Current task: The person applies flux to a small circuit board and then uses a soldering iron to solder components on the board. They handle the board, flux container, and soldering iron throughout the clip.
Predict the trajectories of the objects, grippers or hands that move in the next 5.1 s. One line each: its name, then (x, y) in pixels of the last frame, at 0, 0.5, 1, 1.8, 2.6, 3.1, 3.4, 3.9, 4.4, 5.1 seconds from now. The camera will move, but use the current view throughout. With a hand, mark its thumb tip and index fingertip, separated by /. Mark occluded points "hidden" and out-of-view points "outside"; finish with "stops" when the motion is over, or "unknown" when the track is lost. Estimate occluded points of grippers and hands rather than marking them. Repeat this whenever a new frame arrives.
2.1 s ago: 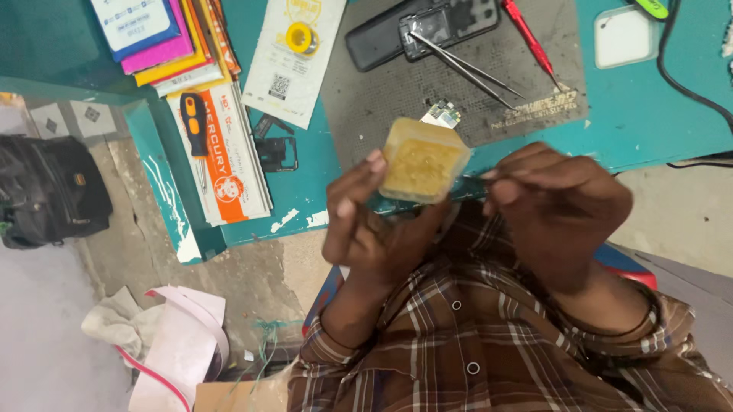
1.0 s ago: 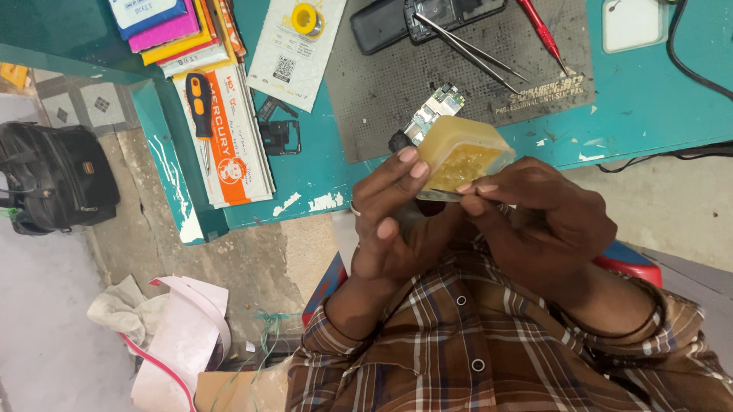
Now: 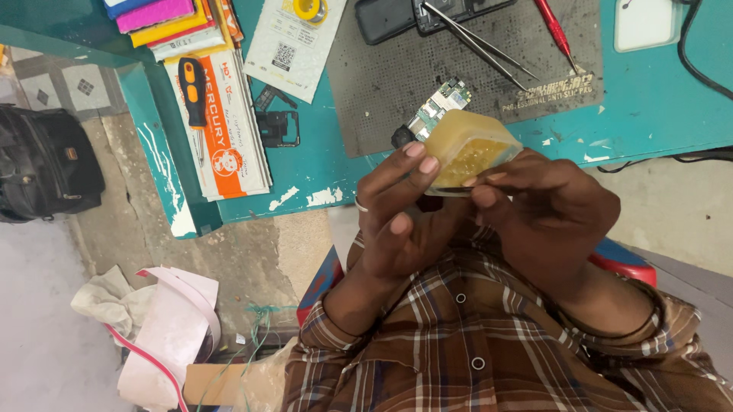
square tub of yellow flux: (470, 151) (305, 87) (324, 84) stops
scalpel blade with dark grip: (460, 190) (529, 150) (535, 138) (477, 125) (501, 114) (503, 129) (499, 128) (499, 129) (520, 124) (494, 125)
left hand: (477, 191)/(406, 212) (338, 106)/(232, 105) (398, 121)/(353, 94) (442, 155)/(435, 137) (445, 156)/(429, 120) (447, 155)/(428, 108) (448, 153)/(426, 107) (448, 154)/(423, 105) (450, 155)/(419, 109) (449, 163)/(416, 119)
right hand: (480, 190)/(497, 182) (567, 144)/(560, 152) (555, 133)/(559, 134) (477, 145)/(480, 146) (516, 103)/(521, 105) (520, 143)/(515, 145) (515, 142)/(512, 144) (526, 140)/(514, 142) (525, 125)/(536, 132) (500, 129)/(515, 136)

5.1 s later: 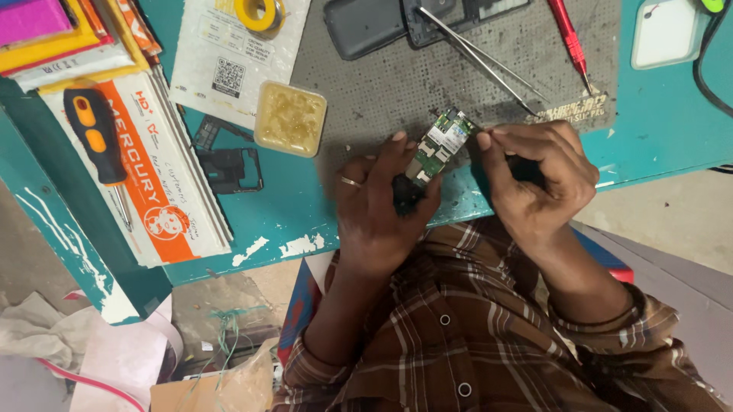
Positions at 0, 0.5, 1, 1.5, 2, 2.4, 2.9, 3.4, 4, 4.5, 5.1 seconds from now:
scalpel blade with dark grip: (479, 129) (473, 128) (472, 127) (473, 128) (472, 130) (469, 127) (463, 133) (459, 136) (459, 134) (460, 134) (465, 140)
right hand: (485, 134)/(503, 144) (478, 136)/(495, 143) (477, 133)/(489, 139) (477, 132)/(491, 142) (476, 132)/(490, 145) (475, 132)/(492, 144) (466, 138)/(482, 146) (462, 143)/(474, 153) (462, 143)/(474, 152) (464, 143)/(475, 152) (468, 148)/(479, 158)

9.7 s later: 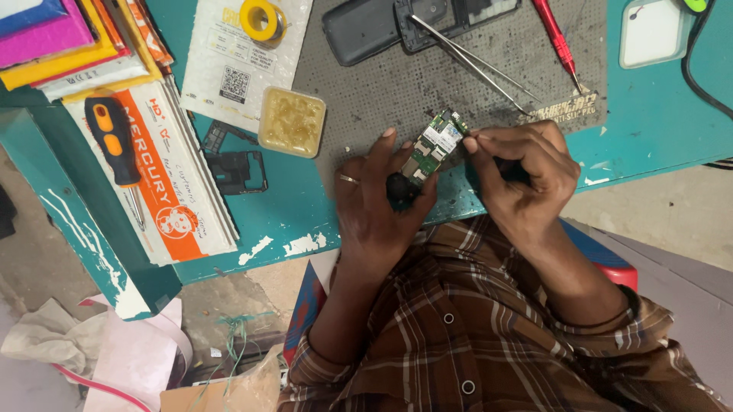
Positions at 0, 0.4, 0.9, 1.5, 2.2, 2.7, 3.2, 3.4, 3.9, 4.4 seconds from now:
scalpel blade with dark grip: (466, 133) (489, 130) (476, 129) (489, 125) (469, 129) (466, 129) (468, 130) (477, 126) (558, 71) (520, 108)
small green phone circuit board: (433, 149) (433, 147) (431, 145) (432, 145) (433, 145) (432, 147) (432, 146) (433, 145) (421, 143) (405, 130)
left hand: (429, 174)/(389, 131) (430, 173)/(390, 130) (432, 168)/(391, 125) (434, 168)/(392, 127) (435, 168)/(392, 123) (433, 168)/(392, 124) (434, 169)/(392, 125) (433, 170)/(392, 126) (420, 165)/(382, 119) (398, 152)/(360, 109)
right hand: (472, 141)/(488, 152) (489, 152)/(526, 164) (497, 143)/(494, 146) (501, 143)/(513, 143) (470, 138)/(485, 149) (467, 140)/(481, 148) (471, 139)/(485, 147) (485, 133)/(497, 142) (569, 82)/(579, 87) (521, 118)/(535, 119)

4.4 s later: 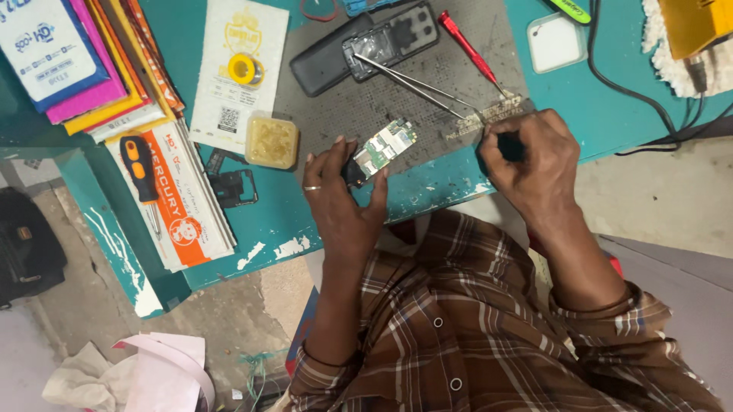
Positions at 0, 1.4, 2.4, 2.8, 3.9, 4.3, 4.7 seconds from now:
scalpel blade with dark grip: (484, 124) (713, 142) (522, 180) (484, 182) (455, 184) (453, 186) (449, 191)
yellow-handled soldering iron: hidden (685, 112) (415, 243) (405, 244) stops
left hand: (382, 172)/(342, 137) (435, 211)/(429, 205) (413, 252)/(419, 236) (406, 252)/(403, 238) (398, 265)/(399, 239) stops
right hand: (487, 132)/(499, 131) (663, 171)/(709, 163) (528, 197)/(542, 181) (488, 193)/(489, 179) (467, 203)/(459, 183) stops

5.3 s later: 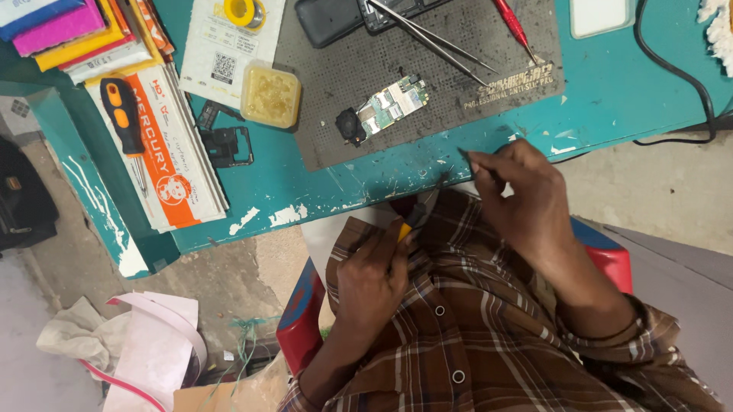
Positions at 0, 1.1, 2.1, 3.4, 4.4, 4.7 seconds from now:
scalpel blade with dark grip: (466, 157) (458, 160) (447, 171) (457, 157) (449, 165) (453, 163)
left hand: (403, 243)/(399, 222) (400, 238)/(397, 236) stops
right hand: (475, 176)/(469, 157) (470, 180)/(464, 161) (458, 185)/(451, 167) (463, 180)/(456, 162) stops

